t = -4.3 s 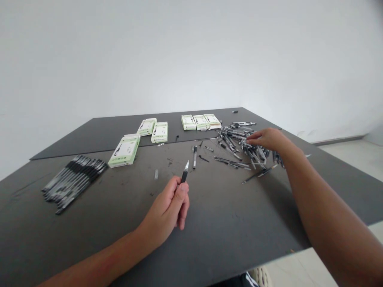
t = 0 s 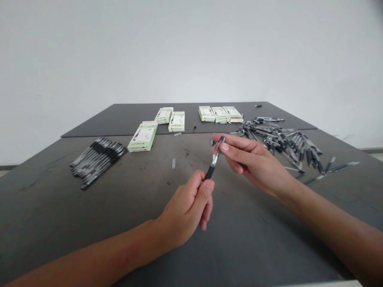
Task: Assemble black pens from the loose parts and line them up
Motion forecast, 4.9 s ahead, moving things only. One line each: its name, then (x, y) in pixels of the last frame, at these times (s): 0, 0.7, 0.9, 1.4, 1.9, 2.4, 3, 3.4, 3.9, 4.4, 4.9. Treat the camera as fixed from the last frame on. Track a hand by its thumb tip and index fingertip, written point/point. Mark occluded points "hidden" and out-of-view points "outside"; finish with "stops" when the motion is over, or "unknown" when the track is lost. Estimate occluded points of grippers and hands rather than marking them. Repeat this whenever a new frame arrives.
black pen with silver tip: (210, 172) (208, 171) (207, 171) (197, 160) (103, 141) (109, 176) hidden hidden hidden (92, 178) (96, 174)
clear pen cap: (220, 145) (213, 158) (212, 159) (202, 146) (112, 130) (120, 169) hidden hidden hidden hidden hidden
left hand: (214, 180)/(211, 195) (212, 176)/(211, 191) (212, 176)/(211, 189) (200, 163)/(200, 176) (111, 147)/(111, 158) (116, 180)/(112, 173) (115, 171)/(110, 164) (115, 170)/(110, 166) (115, 170)/(111, 164) (109, 175)/(106, 168) (112, 173)/(109, 167)
right hand: (221, 147)/(211, 138) (217, 155)/(206, 152) (214, 155)/(204, 153) (242, 133)/(228, 119) (241, 139)/(226, 126) (237, 141)/(222, 143) (233, 146)/(219, 147) (239, 138)/(224, 140) (240, 138)/(226, 139) (239, 140)/(225, 139) (236, 142)/(225, 144)

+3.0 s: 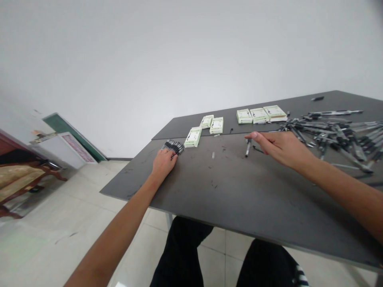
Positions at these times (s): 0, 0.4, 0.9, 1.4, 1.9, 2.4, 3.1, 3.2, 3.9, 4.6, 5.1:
clear pen barrel with black grip: hidden hidden hidden hidden hidden hidden hidden hidden hidden (298, 141) (285, 131)
left hand: (177, 157)/(175, 153) (178, 156)/(175, 154) (178, 156)/(175, 153) (175, 159)/(173, 155) (176, 157)/(174, 154) (179, 151)/(176, 151) (249, 168)/(244, 170) (251, 170)/(246, 172) (257, 181)/(253, 185) (260, 187)/(255, 191) (254, 167)/(250, 173)
right hand: (253, 136)/(248, 140) (259, 130)/(253, 134) (259, 130)/(255, 134) (260, 132)/(255, 134) (257, 134)/(255, 138) (267, 125)/(265, 131) (282, 141)/(282, 140) (285, 143)/(285, 142) (288, 146)/(288, 146) (295, 144)/(297, 142) (277, 131)/(285, 136)

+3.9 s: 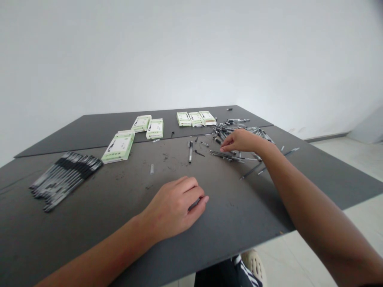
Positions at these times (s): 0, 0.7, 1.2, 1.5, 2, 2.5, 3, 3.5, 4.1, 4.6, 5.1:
clear pen barrel with black grip: hidden (226, 144) (219, 137) (184, 165) (179, 170) (181, 177) (185, 182) (188, 187) (190, 188) (199, 190) (198, 187)
thin black ink refill: hidden hidden hidden hidden hidden hidden (227, 157) (227, 156) (227, 150) (196, 134) (202, 135)
left hand: (205, 197)/(202, 202) (209, 203)/(204, 208) (201, 181)/(197, 187) (184, 160)/(185, 167) (177, 159)/(181, 169) (182, 163)/(181, 176) (188, 167)/(185, 181) (193, 171)/(186, 186) (194, 173)/(187, 188) (202, 184)/(196, 195) (200, 182)/(197, 191)
right hand: (221, 150)/(221, 149) (225, 147)/(226, 145) (214, 137)/(219, 141) (182, 168)/(186, 169) (201, 141)/(202, 142) (198, 152)/(199, 151) (226, 152)/(225, 151) (223, 153)/(224, 154) (221, 148)/(222, 149) (197, 134)/(185, 130) (201, 129)/(197, 130)

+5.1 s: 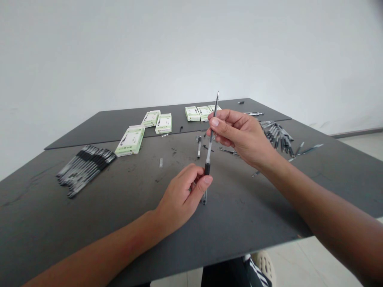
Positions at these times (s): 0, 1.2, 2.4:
thin black ink refill: (212, 127) (204, 171) (205, 171)
right hand: (211, 120)/(207, 122) (226, 112)/(215, 122) (239, 158)/(237, 155)

